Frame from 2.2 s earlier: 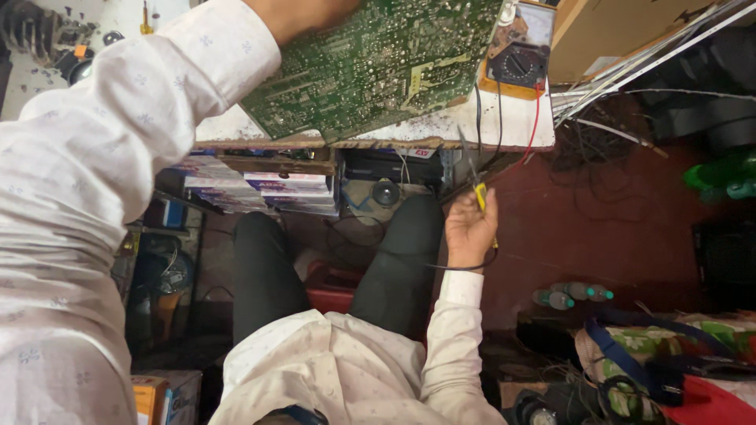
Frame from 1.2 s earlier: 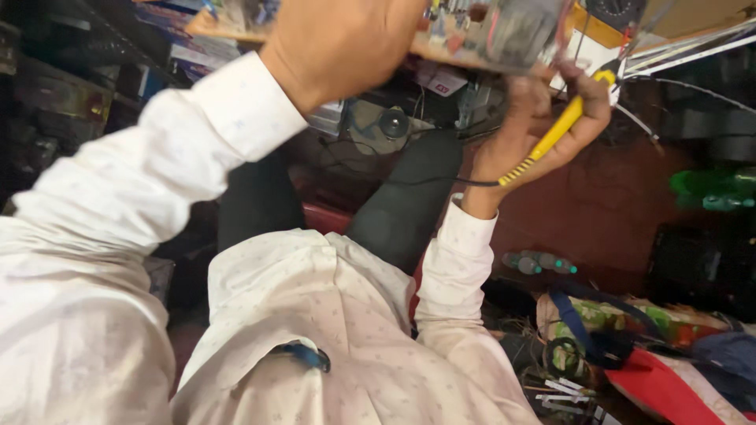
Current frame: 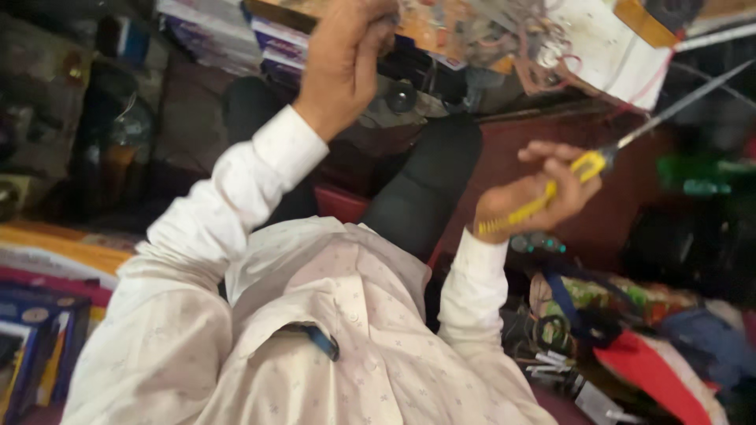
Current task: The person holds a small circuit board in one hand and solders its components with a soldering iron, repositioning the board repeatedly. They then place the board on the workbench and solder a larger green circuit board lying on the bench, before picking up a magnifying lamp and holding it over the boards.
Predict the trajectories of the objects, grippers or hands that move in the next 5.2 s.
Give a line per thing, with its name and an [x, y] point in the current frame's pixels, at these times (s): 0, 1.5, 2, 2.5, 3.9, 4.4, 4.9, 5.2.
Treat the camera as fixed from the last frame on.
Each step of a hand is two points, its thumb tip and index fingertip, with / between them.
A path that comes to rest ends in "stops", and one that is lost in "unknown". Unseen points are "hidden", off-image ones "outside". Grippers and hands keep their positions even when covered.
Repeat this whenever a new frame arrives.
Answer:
large circuit board (green underside, orange top): [455, 29] outside stops
black handheld magnifying glass: hidden hidden outside outside [248, 72] [223, 70] [216, 71] [223, 74]
small black electronic component: hidden [44, 94] [41, 62] [77, 20] [199, 50] hidden hidden hidden
left hand: [379, 34]/[386, 14] [45, 103]/[31, 91] [36, 73]/[24, 59] [76, 35]/[59, 15] [199, 62]/[183, 43] [197, 57]/[181, 36] [201, 55]/[189, 37] [206, 60]/[196, 41]

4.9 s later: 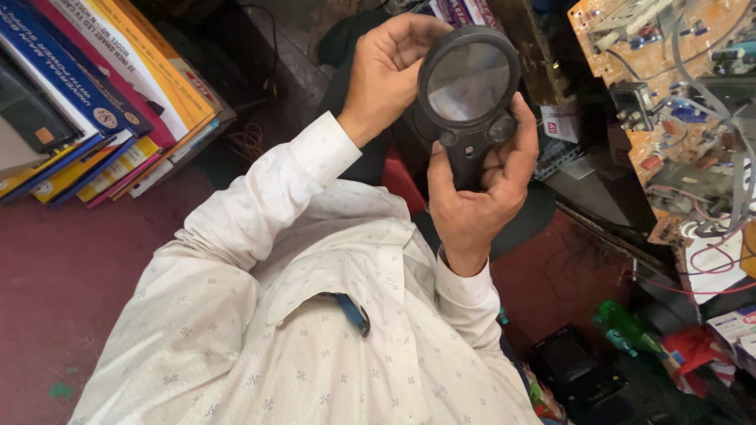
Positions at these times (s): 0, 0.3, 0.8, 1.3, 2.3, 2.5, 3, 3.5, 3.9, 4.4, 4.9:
black handheld magnifying glass: [468, 102] [469, 108] [470, 115] [474, 117] [474, 117] [474, 117] [487, 127] [490, 123] [492, 122] [491, 124] [488, 127]
left hand: [444, 55]/[448, 33] [444, 62]/[450, 40] [445, 65]/[452, 38] [443, 63]/[449, 28] [442, 61]/[447, 35] [440, 63]/[449, 47] [452, 68]/[463, 51] [455, 67]/[468, 52] [455, 64]/[466, 49] [457, 65]/[464, 51] [454, 67]/[459, 52]
right hand: [439, 145]/[516, 105] [441, 151]/[516, 111] [441, 156]/[514, 116] [443, 155]/[520, 116] [443, 155]/[518, 118] [443, 155]/[519, 118] [453, 166]/[533, 130] [454, 161]/[535, 127] [456, 161]/[537, 127] [455, 164]/[537, 128] [452, 166]/[535, 133]

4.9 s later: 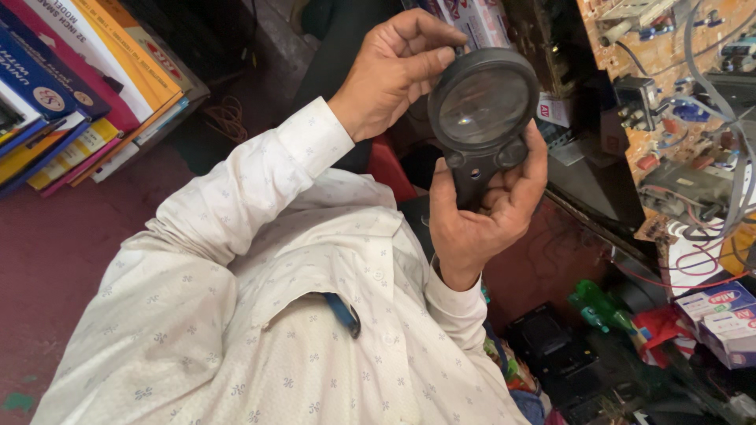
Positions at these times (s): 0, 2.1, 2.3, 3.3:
black handheld magnifying glass: [482, 123] [522, 176] [536, 163] [533, 125]
left hand: [447, 54]/[453, 38] outside outside [510, 54]/[524, 33]
right hand: [443, 163]/[531, 132] [488, 196]/[571, 178] [494, 191]/[583, 173] [486, 159]/[584, 143]

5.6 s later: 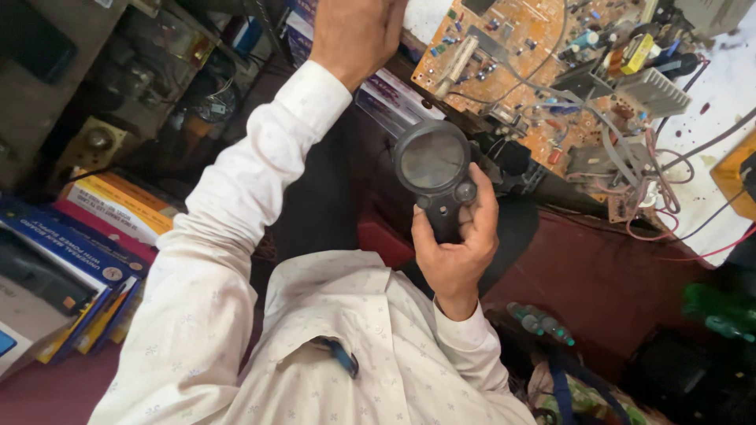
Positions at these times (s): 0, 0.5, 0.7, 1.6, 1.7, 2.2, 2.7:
black handheld magnifying glass: [436, 177] [445, 181] [438, 173] [395, 170] stops
small black electronic component: hidden hidden [396, 102] [384, 113] [383, 114] [377, 121] [377, 121]
right hand: [419, 207]/[474, 164] [427, 212]/[485, 172] [419, 207]/[473, 171] [381, 208]/[429, 170] stops

